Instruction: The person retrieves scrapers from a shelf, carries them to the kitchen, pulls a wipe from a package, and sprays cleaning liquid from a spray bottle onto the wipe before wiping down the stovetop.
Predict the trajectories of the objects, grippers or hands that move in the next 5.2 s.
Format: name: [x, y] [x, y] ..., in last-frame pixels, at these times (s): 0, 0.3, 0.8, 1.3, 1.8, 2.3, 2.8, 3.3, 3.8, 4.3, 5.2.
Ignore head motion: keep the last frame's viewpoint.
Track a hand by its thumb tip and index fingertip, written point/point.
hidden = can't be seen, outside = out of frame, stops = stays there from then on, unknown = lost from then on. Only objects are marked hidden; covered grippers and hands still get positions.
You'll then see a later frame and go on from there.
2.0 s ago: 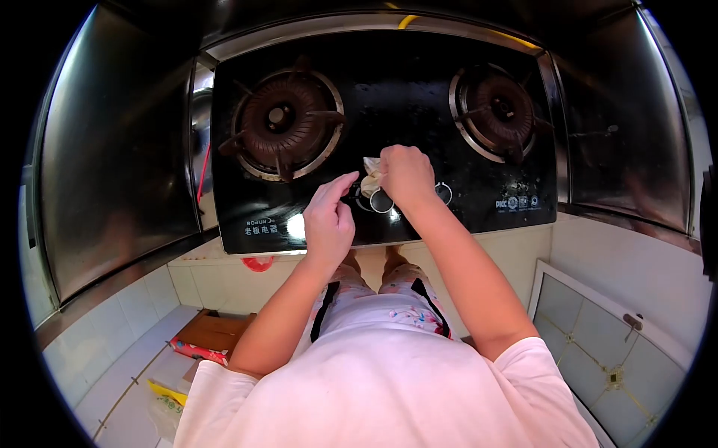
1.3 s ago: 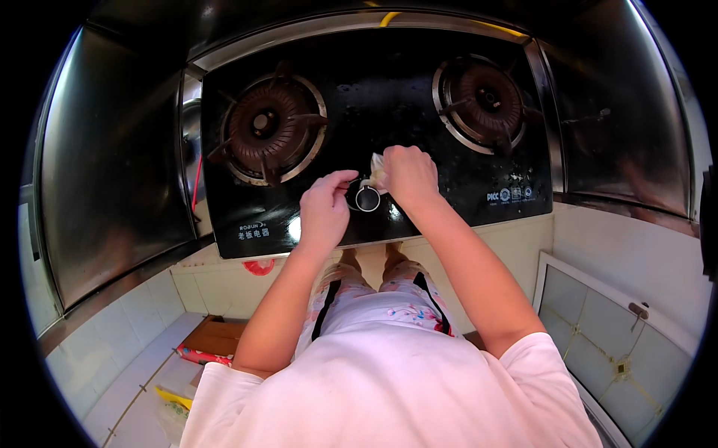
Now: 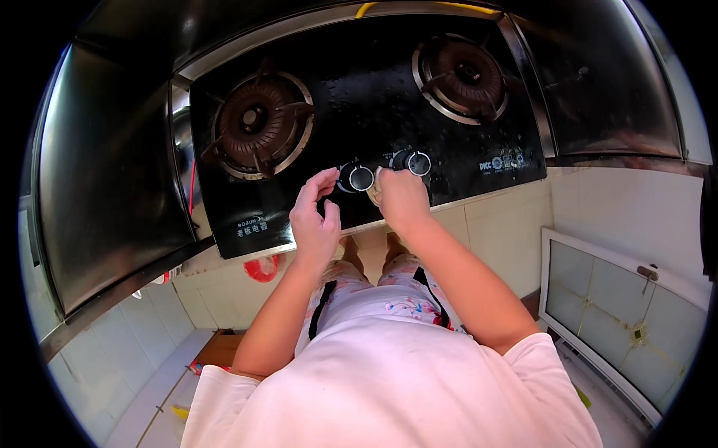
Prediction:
white cleaning wipe: [375, 187] [381, 183] [346, 215] [378, 209] [361, 215] [358, 233] [307, 210] [274, 209] [295, 222] [300, 211] [291, 240]
left hand: [326, 201]/[332, 171] [308, 222]/[314, 195] [328, 254]/[331, 230] [347, 261]/[350, 237] [328, 254]/[324, 238] [355, 240]/[333, 218] [299, 232]/[276, 216] [235, 220]/[234, 212] [274, 223]/[269, 219] [298, 226]/[291, 214] [279, 230]/[285, 234]
right hand: [387, 193]/[385, 187] [388, 197]/[384, 184] [359, 229]/[357, 215] [396, 223]/[392, 203] [370, 231]/[367, 219] [358, 224]/[365, 216] [304, 203]/[303, 201] [305, 193]/[299, 189] [322, 218]/[323, 217] [319, 225]/[316, 203] [292, 239]/[306, 215]

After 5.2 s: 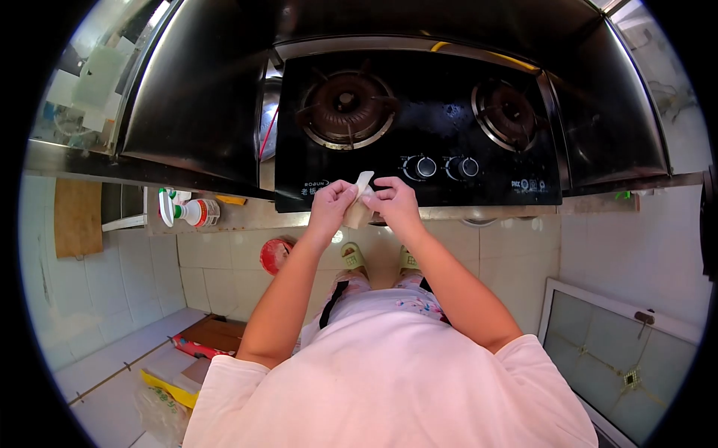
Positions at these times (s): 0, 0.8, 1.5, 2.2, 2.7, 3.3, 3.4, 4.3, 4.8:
white cleaning wipe: [360, 200] [361, 208] [352, 196] [399, 188] [429, 189] [503, 198] [503, 198] [505, 185] [469, 186]
left hand: [355, 187]/[357, 193] [347, 198]/[348, 192] [321, 200]/[326, 191] [398, 227]/[401, 206] [431, 228]/[431, 200] [503, 234]/[506, 210] [503, 235]/[506, 210] [509, 217]/[507, 193] [476, 220]/[470, 196]
right hand: [362, 198]/[375, 185] [381, 200]/[372, 198] [355, 233]/[351, 198] [377, 221]/[391, 186] [407, 218]/[420, 185] [479, 221]/[493, 194] [480, 222]/[493, 194] [482, 208]/[493, 180] [451, 220]/[455, 184]

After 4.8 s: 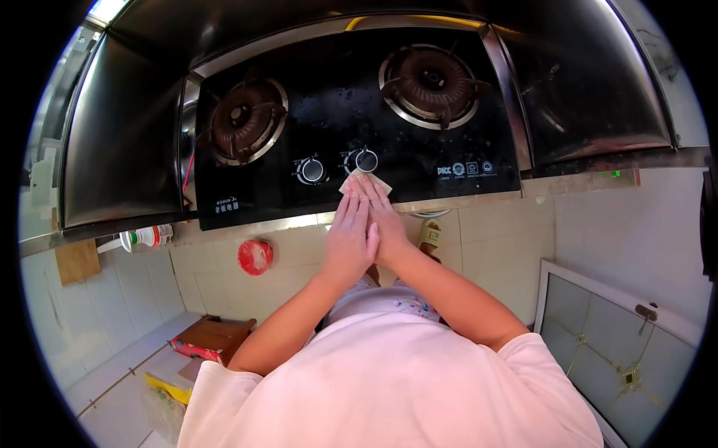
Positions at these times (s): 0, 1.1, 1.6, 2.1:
white cleaning wipe: [365, 185] [352, 182] [339, 162] [392, 174]
left hand: [373, 226]/[364, 198] [359, 223]/[351, 192] [346, 209]/[340, 178] [392, 219]/[391, 189]
right hand: [349, 226]/[349, 185] [340, 221]/[342, 180] [338, 196]/[328, 164] [377, 209]/[378, 171]

